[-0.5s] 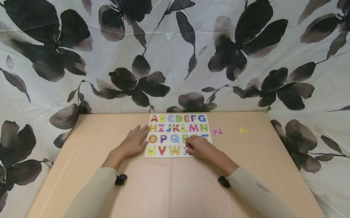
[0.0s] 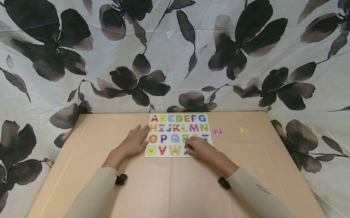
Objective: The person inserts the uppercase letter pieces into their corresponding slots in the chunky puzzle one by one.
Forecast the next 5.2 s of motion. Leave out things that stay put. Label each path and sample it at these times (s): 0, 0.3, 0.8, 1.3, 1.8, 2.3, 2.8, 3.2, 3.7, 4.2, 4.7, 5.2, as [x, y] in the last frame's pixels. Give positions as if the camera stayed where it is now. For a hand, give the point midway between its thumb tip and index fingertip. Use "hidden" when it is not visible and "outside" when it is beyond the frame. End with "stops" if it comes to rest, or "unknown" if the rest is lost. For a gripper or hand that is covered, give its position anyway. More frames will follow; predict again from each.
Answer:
yellow letter Y piece: [244, 130] [244, 130] [244, 130] [244, 130] [243, 131] [244, 131] [233, 132] [221, 133] [201, 142] [198, 148] stops
right hand: [185, 152] [185, 152] [207, 140] [237, 131] [244, 131] [245, 131] [235, 134] [222, 135] [201, 145] [198, 150] [196, 150] [212, 136]

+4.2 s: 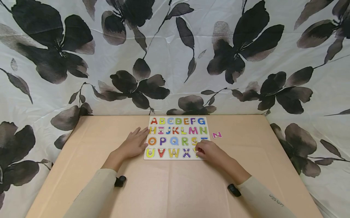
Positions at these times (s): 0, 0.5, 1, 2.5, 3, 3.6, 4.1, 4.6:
pink letter Z piece: [217, 135] [217, 135] hidden [216, 137] [213, 142] [208, 149] [207, 151] [207, 153]
right hand: [197, 153] [195, 153] [211, 138] [216, 138] [212, 143] [208, 151] [205, 154] [205, 154]

